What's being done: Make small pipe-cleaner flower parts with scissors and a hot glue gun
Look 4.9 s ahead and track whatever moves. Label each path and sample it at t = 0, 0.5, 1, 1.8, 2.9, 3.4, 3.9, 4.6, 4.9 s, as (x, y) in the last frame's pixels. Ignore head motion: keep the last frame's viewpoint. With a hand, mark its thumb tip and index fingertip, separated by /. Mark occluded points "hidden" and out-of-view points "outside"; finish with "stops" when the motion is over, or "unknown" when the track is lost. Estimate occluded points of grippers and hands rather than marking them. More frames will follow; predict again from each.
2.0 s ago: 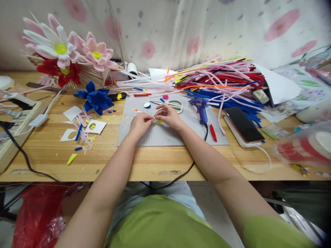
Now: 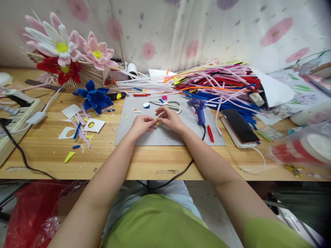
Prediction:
white-handled scissors: (170, 105) (170, 105) (170, 105) (172, 106) (168, 119) (170, 119) (169, 119) (173, 109) (170, 106)
tiny yellow felt snippet: (156, 119) (156, 120) (156, 119) (150, 113) (152, 114) (152, 114) (152, 114) hidden hidden
left hand: (160, 121)/(156, 122) (160, 120)/(157, 122) (159, 120)/(156, 122) (154, 114)/(152, 115) (154, 115)/(153, 116) (156, 117)/(154, 117) (155, 117)/(153, 117) (147, 109)/(144, 110) (140, 107)/(138, 108)
right hand: (158, 120)/(156, 113) (155, 119)/(157, 112) (159, 113)/(160, 107) (171, 112)/(172, 109) (164, 126)/(173, 125) (164, 126)/(174, 125) (164, 126)/(174, 125) (170, 115)/(174, 114) (170, 110)/(174, 107)

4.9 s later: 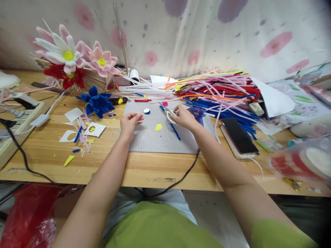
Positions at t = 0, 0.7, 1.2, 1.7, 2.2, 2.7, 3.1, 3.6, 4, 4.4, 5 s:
left hand: (141, 114)/(138, 115) (134, 111)/(133, 113) (126, 109)/(126, 111) (117, 109)/(117, 109) (93, 108)/(94, 108) (130, 110)/(130, 111) (154, 114)/(156, 116) (152, 117)/(156, 118) (150, 113)/(152, 113) (152, 112)/(154, 115) (151, 107)/(152, 113)
right hand: (170, 117)/(173, 114) (159, 121)/(159, 121) (158, 119)/(156, 120) (152, 119)/(150, 119) (133, 111)/(130, 110) (160, 111)/(157, 109) (172, 116)/(169, 114) (172, 117)/(170, 114) (172, 117)/(170, 114) (172, 116)/(169, 114) (161, 117)/(154, 110)

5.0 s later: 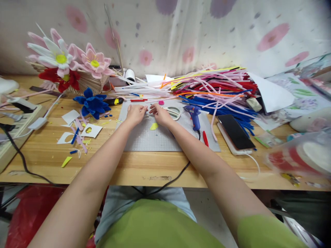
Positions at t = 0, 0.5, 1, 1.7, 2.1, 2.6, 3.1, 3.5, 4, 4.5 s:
short blue pipe cleaner: (171, 131) (171, 131) (171, 131) (171, 131) (171, 131) (171, 131) (158, 113) (151, 110) stops
left hand: (147, 107)/(148, 112) (117, 103)/(119, 101) (112, 111)/(113, 113) (138, 126)/(137, 124) (137, 121)/(138, 122) (138, 121)/(138, 121) (138, 122)/(137, 117) (137, 121)/(135, 116) (147, 127)/(147, 120) (141, 123)/(139, 118)
right hand: (157, 116)/(149, 109) (158, 115)/(152, 107) (170, 113)/(166, 112) (168, 119)/(167, 119) (169, 119)/(166, 117) (170, 129)/(167, 123) (164, 115)/(160, 112) (162, 104)/(161, 104) (150, 129)/(147, 121) (153, 128)/(150, 122)

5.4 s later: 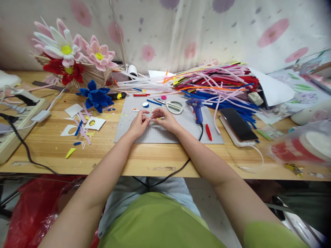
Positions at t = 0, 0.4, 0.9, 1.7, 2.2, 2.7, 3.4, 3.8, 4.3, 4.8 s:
blue hot glue gun: (197, 107) (197, 107) (197, 107) (197, 107) (197, 107) (196, 105) (168, 116) stops
left hand: (150, 119)/(149, 114) (151, 119)/(149, 114) (151, 119)/(149, 114) (146, 115)/(145, 112) (145, 114)/(143, 111) (147, 116)/(146, 112) stops
right hand: (152, 121)/(153, 114) (154, 118)/(159, 112) (153, 119)/(158, 114) (178, 113)/(175, 113) (209, 111)/(208, 115) (190, 108)/(192, 107) (163, 122)/(162, 119) (162, 123)/(160, 119) stops

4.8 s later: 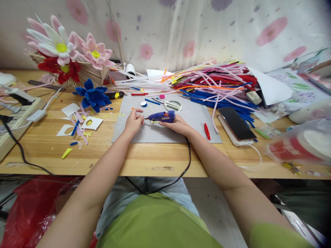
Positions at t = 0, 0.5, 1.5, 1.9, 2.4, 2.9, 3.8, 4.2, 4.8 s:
blue hot glue gun: (163, 116) (165, 116) (193, 104) stops
right hand: (160, 123)/(157, 119) (160, 123)/(158, 119) (188, 112)/(197, 109) (164, 116)/(163, 115) (159, 117)/(154, 112) (156, 118)/(152, 114) (158, 118)/(154, 113) (158, 116)/(155, 111) (156, 119)/(152, 113)

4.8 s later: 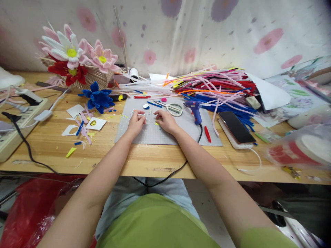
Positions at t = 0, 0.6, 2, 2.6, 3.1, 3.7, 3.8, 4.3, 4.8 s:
yellow felt cutout: (157, 124) (157, 124) (154, 116) (151, 119) stops
right hand: (158, 121)/(154, 115) (161, 117)/(158, 111) (158, 116)/(154, 112) (154, 121)/(152, 113) (152, 118)/(157, 115) stops

